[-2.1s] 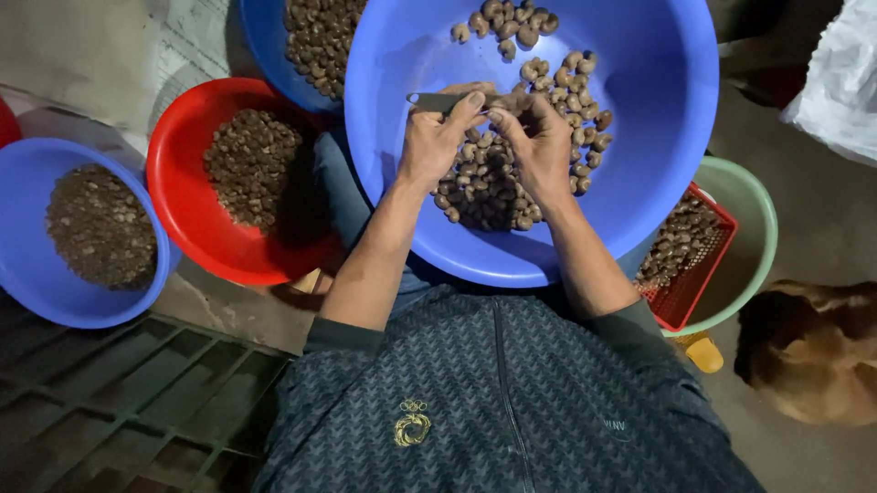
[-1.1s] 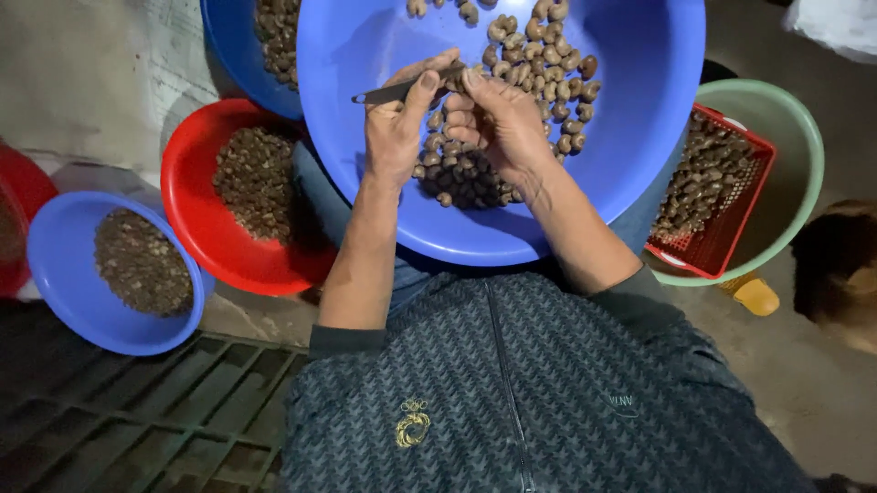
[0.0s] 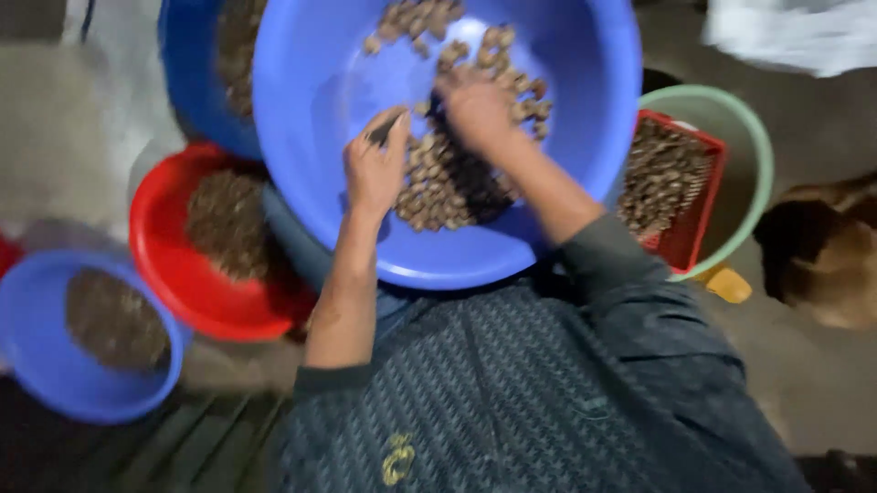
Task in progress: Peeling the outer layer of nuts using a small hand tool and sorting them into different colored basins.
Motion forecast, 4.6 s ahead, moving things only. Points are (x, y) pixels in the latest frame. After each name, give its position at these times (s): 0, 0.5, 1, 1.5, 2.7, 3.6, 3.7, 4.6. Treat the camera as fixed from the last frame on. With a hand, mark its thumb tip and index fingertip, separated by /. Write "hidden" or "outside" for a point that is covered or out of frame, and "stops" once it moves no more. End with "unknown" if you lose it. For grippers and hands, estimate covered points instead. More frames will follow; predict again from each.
small dark peeling knife: (388, 127) (377, 126) (378, 134) (371, 133) (371, 127) (384, 121) (388, 125) (376, 129)
left hand: (403, 122)/(406, 112) (401, 108)/(406, 99) (411, 113)/(414, 101) (409, 113)/(412, 107) (397, 118)/(399, 107) (385, 123)/(389, 114) (384, 123)/(389, 114) (406, 116)/(412, 105)
right hand: (451, 99)/(446, 84) (421, 119)/(424, 107) (430, 122)/(423, 115) (436, 121)/(429, 113) (664, 198)/(666, 192) (464, 117)/(454, 102) (458, 128)/(446, 114) (427, 122)/(424, 102)

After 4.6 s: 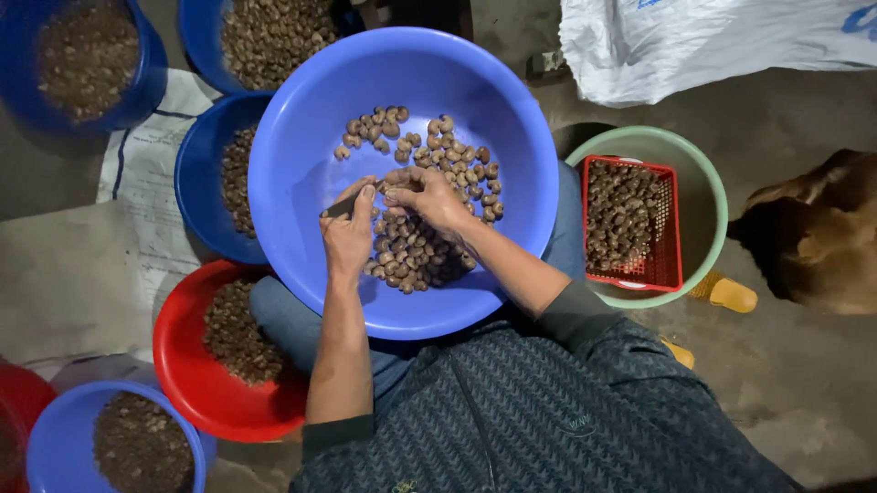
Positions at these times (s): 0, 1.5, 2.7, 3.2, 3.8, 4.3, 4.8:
right hand: (392, 192)/(389, 177) (389, 189)/(387, 179) (413, 185)/(412, 174) (635, 200)/(634, 195) (492, 144)/(489, 124) (414, 170)/(408, 160) (395, 185)/(390, 167)

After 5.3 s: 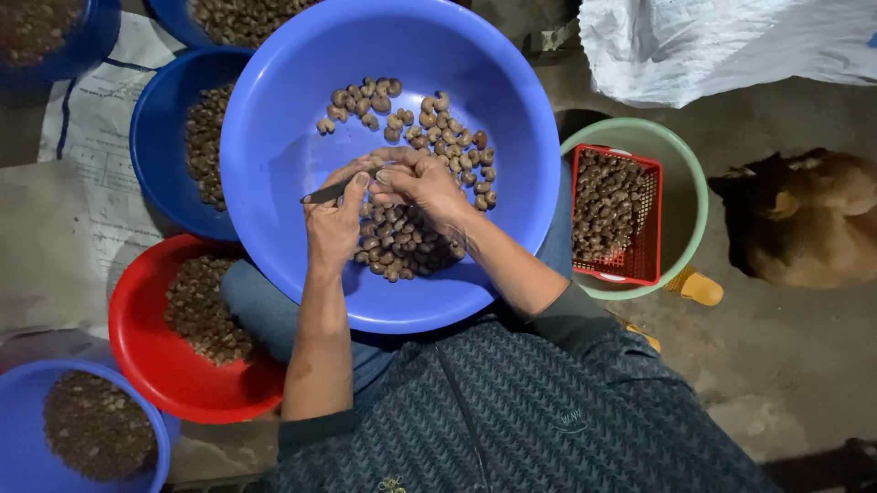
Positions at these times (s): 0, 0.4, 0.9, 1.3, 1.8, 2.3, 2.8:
right hand: (385, 175)/(378, 156) (384, 177)/(379, 160) (381, 180)/(381, 163) (386, 178)/(385, 166) (605, 165)/(610, 160) (607, 181)/(605, 174) (435, 124)/(433, 102)

